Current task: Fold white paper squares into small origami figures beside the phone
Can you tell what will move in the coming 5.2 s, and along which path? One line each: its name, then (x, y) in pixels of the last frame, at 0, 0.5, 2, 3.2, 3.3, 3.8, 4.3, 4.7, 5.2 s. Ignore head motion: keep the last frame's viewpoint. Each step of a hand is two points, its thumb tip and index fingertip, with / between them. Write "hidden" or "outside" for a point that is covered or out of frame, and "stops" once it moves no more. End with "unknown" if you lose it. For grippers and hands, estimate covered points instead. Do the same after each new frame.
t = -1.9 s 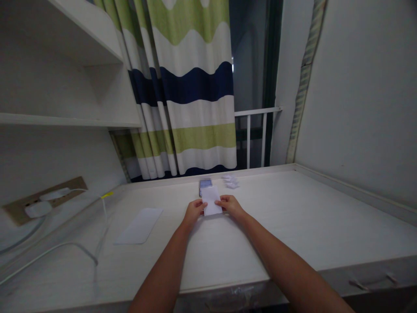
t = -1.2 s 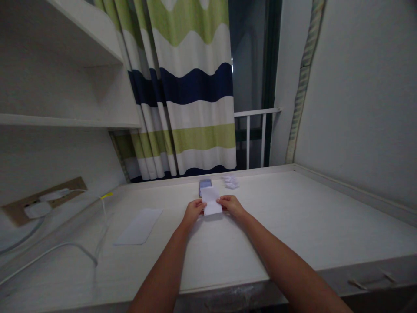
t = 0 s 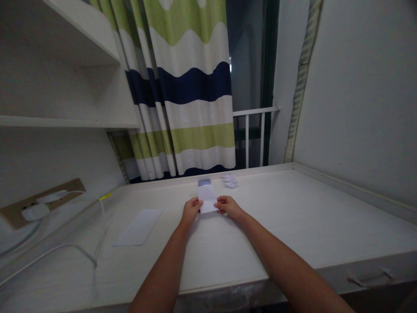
white paper sheet: (208, 199) (209, 201) (213, 206) stops
right hand: (213, 206)/(216, 204) (214, 201)/(217, 202) (218, 195)/(220, 195) (217, 196)/(218, 194) (215, 201)/(217, 200) (215, 204)/(216, 201) (216, 202)/(214, 200) (217, 204)/(213, 203) (214, 206)/(212, 199)

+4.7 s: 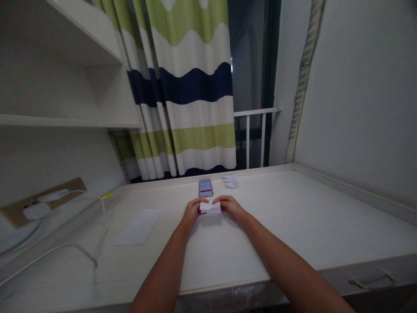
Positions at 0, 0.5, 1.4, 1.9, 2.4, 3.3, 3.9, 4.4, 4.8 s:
left hand: (205, 204)/(208, 202) (211, 206)/(208, 203) (209, 203)/(206, 200) (210, 205)/(207, 203) (211, 207)/(208, 204) (212, 205)/(212, 210) (211, 204)/(211, 210) (213, 206)/(212, 212) (213, 205)/(210, 214)

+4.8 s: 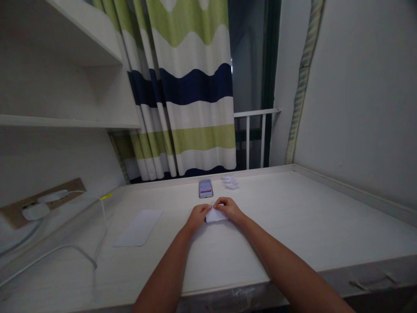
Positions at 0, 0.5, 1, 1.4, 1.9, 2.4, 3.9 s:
white paper sheet: (214, 215) (214, 211) (212, 205) (212, 205) (212, 205) (211, 202) (211, 207)
left hand: (214, 206)/(211, 215) (214, 207)/(212, 212) (213, 209)/(207, 207) (211, 205)/(208, 205) (209, 204)/(210, 200) (209, 203)/(208, 198) (213, 204)/(212, 201)
right hand: (214, 207)/(215, 208) (214, 204)/(216, 202) (214, 204)/(217, 205) (215, 205)/(217, 205) (215, 203)/(213, 201) (215, 203)/(215, 199) (214, 205)/(212, 203)

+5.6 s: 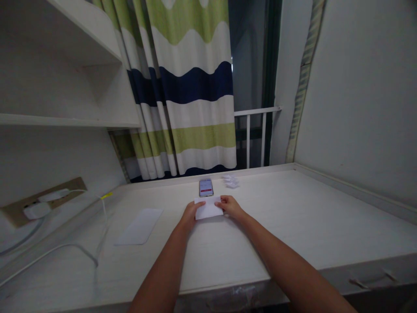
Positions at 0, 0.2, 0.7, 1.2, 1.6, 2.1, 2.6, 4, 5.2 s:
right hand: (213, 205)/(216, 205) (212, 206)/(214, 207) (214, 200)/(217, 206) (214, 202)/(216, 206) (211, 203)/(208, 203) (211, 208)/(202, 203) (210, 211)/(202, 205) (214, 200)/(215, 201) (214, 202)/(215, 204)

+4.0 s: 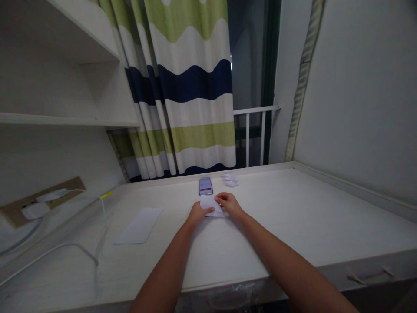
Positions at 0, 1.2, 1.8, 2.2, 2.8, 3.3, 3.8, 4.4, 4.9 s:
white paper sheet: (212, 206) (209, 204) (207, 202) (205, 200) (213, 207) (213, 208) (215, 211) (212, 208) (214, 212)
left hand: (215, 210)/(213, 204) (213, 206)/(210, 200) (210, 203)/(207, 198) (207, 202)/(205, 197) (213, 203)/(212, 201) (211, 200)/(212, 195) (212, 205)/(215, 199) (202, 192)/(213, 196) (215, 206)/(216, 210)

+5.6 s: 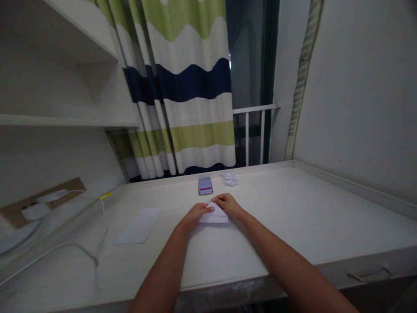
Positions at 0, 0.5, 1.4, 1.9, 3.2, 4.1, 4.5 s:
white paper sheet: (215, 214) (215, 214) (216, 214) (216, 213) (217, 211) (206, 204) (206, 204)
left hand: (215, 209)/(215, 213) (217, 210)/(216, 213) (217, 210)/(216, 214) (215, 205)/(215, 213) (214, 206)/(214, 213) (206, 199)/(206, 197) (206, 201)/(207, 198)
right hand: (211, 200)/(214, 207) (212, 202)/(213, 205) (211, 202)/(213, 206) (212, 202)/(213, 206) (212, 200)/(216, 204) (212, 206)/(209, 199) (213, 207)/(208, 197)

